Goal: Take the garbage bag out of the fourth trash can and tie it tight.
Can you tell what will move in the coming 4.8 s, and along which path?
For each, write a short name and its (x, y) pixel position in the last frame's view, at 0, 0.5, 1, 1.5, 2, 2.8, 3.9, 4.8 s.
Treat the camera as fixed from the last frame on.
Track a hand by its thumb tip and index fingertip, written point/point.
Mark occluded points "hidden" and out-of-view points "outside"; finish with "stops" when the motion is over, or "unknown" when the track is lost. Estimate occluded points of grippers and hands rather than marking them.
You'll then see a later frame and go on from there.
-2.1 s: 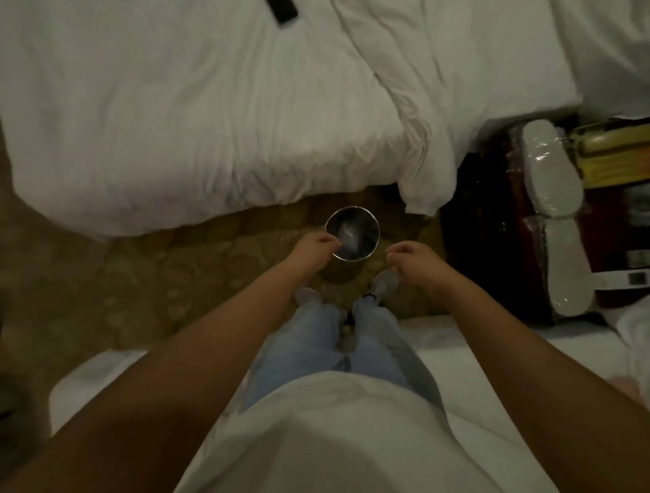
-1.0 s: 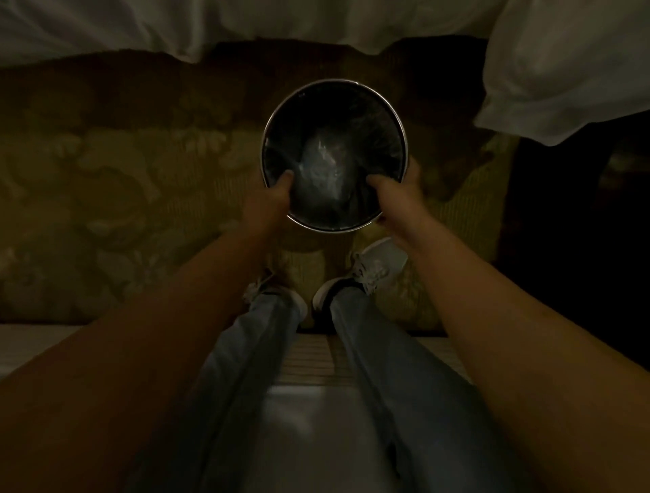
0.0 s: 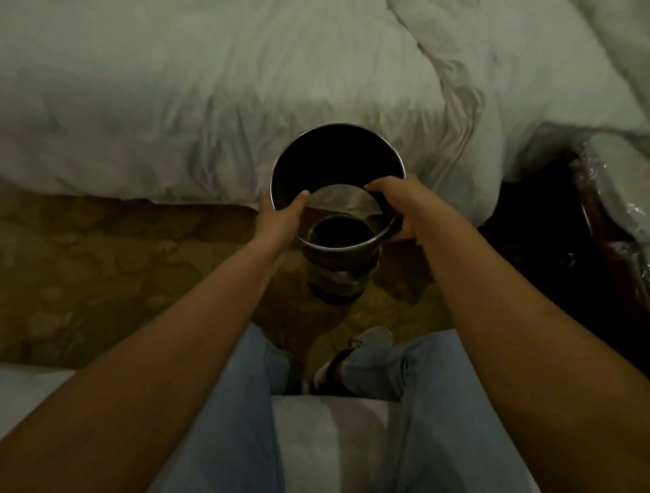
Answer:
black trash can sleeve with metal rim: (338, 188) (221, 209) (225, 246) (234, 256) (236, 249) stops
translucent white garbage bag: (340, 249) (340, 249) (340, 249) (340, 249) (340, 249) (343, 251) (345, 249) (356, 233)
left hand: (308, 187)/(282, 189) (184, 202)/(181, 204) (199, 245)/(195, 253) (214, 258)/(204, 259) (294, 221)/(287, 218) (313, 257)/(311, 264) (327, 247)/(319, 260) (256, 157)/(259, 151)
right hand: (364, 187)/(387, 181) (241, 211)/(275, 198) (240, 250)/(263, 244) (259, 259)/(267, 254) (328, 238)/(328, 241) (372, 258)/(380, 266) (368, 242)/(368, 245) (472, 153)/(490, 160)

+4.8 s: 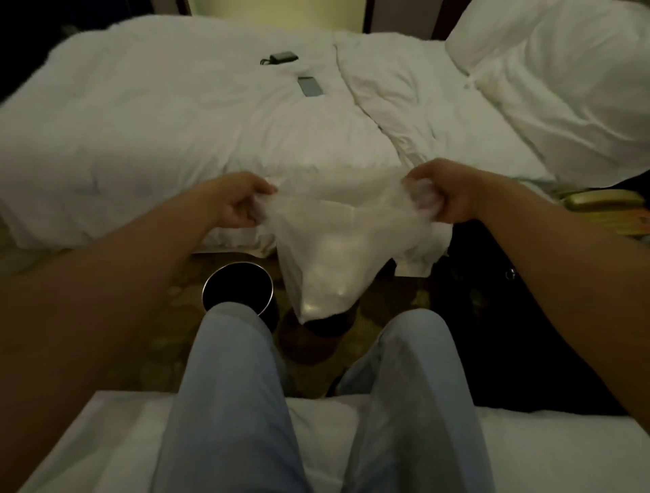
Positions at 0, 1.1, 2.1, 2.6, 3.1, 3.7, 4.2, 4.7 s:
translucent white garbage bag: (340, 244) (342, 242) (340, 230) (335, 187) (324, 167) (332, 178) (343, 213) (356, 219)
left hand: (272, 197)/(275, 193) (218, 177)/(213, 175) (351, 224)/(354, 181) (328, 132)/(342, 146) (302, 148)/(312, 144) (431, 185)/(400, 181) (388, 187)/(383, 178) (399, 190)/(401, 188)
right hand: (406, 187)/(416, 190) (478, 201)/(482, 202) unknown

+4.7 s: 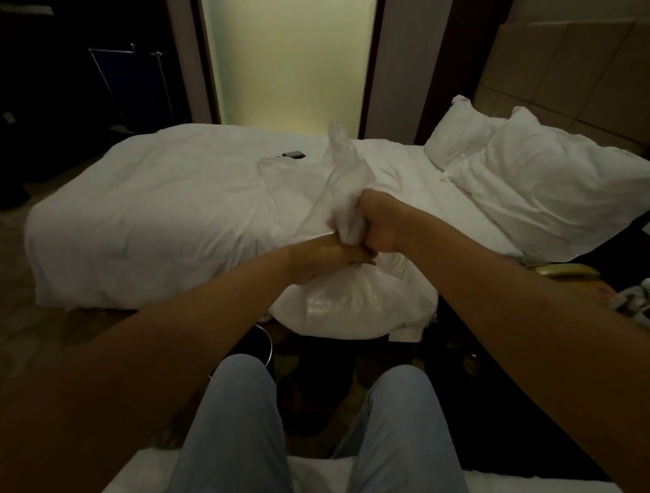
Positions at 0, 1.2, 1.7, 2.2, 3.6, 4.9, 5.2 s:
translucent white garbage bag: (345, 276) (303, 292) (319, 284) (322, 280) (364, 229) (325, 274) (325, 274)
left hand: (375, 255)/(377, 254) (328, 261)/(315, 264) (342, 256)/(331, 260) (332, 255)/(336, 241) (315, 258)/(317, 260) (345, 221)/(331, 245) (332, 229)/(324, 237)
right hand: (350, 205)/(339, 211) (423, 169)/(416, 184) (359, 182)/(345, 196) (338, 254)/(350, 267) (334, 255)/(333, 257) (353, 212)/(352, 207) (342, 236)/(331, 222)

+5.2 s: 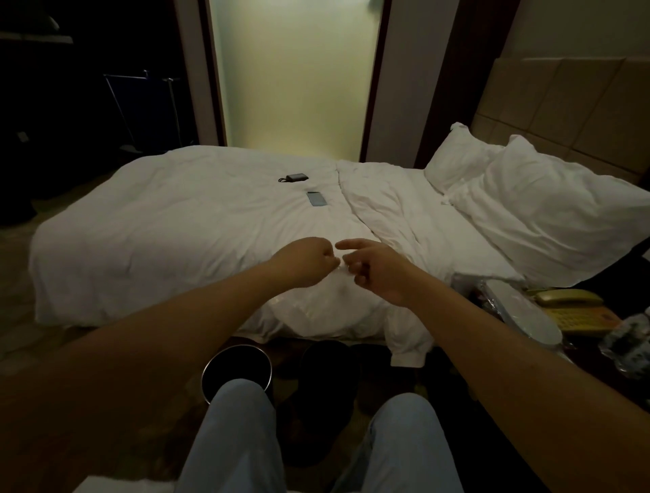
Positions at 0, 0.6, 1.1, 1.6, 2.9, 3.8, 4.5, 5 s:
translucent white garbage bag: (330, 300) (329, 290) (325, 299) (332, 293) (345, 277) (325, 273) (310, 277) (272, 302)
left hand: (337, 255)/(329, 262) (333, 203)/(332, 211) (338, 258)/(346, 260) (345, 247)/(352, 249) (336, 232)/(338, 231) (318, 205)/(321, 207) (291, 250)/(290, 230) (258, 284)/(258, 282)
right hand: (347, 263)/(336, 249) (336, 254)/(338, 255) (342, 263)/(336, 246) (349, 253)/(350, 236) (326, 234)/(336, 220) (320, 255)/(328, 237) (284, 233)/(299, 222) (262, 288)/(265, 281)

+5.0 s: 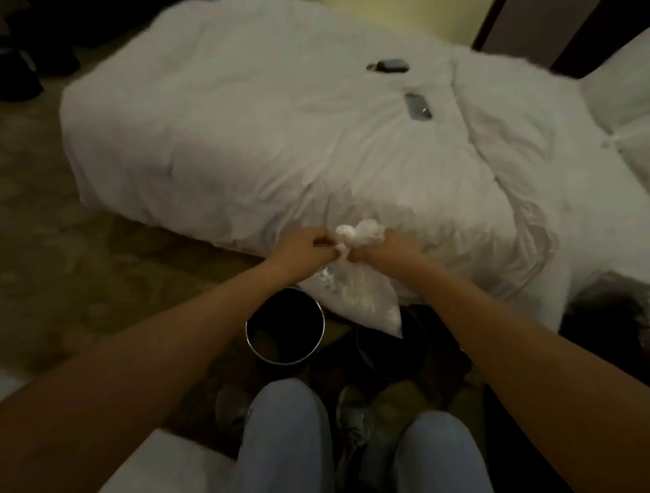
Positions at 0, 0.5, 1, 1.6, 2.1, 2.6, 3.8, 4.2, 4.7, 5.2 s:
translucent white garbage bag: (355, 285) (298, 235) outside outside outside outside outside outside outside outside
left hand: (339, 253)/(338, 249) (286, 212)/(283, 213) outside outside unknown
right hand: (344, 260)/(349, 247) (300, 220)/(307, 217) outside outside outside outside outside outside outside outside

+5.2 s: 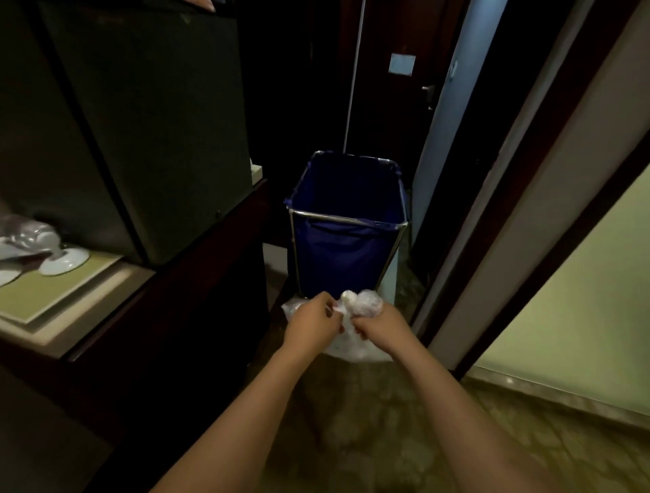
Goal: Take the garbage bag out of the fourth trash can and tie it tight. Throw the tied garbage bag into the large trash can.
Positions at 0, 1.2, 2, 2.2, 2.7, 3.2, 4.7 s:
translucent white garbage bag: (347, 327) (354, 198) (359, 183) (361, 185) (359, 187) hidden hidden
left hand: (339, 310)/(339, 307) (350, 194)/(350, 193) (355, 182)/(357, 183) (355, 183)/(360, 182) (356, 184)/(357, 183) (359, 191)/(358, 189) (244, 78)/(224, 57)
right hand: (352, 317)/(352, 318) (359, 198)/(356, 196) (364, 182)/(364, 179) (369, 184)/(370, 183) (367, 187)/(368, 188) (367, 192)/(365, 191) (236, 99)/(211, 81)

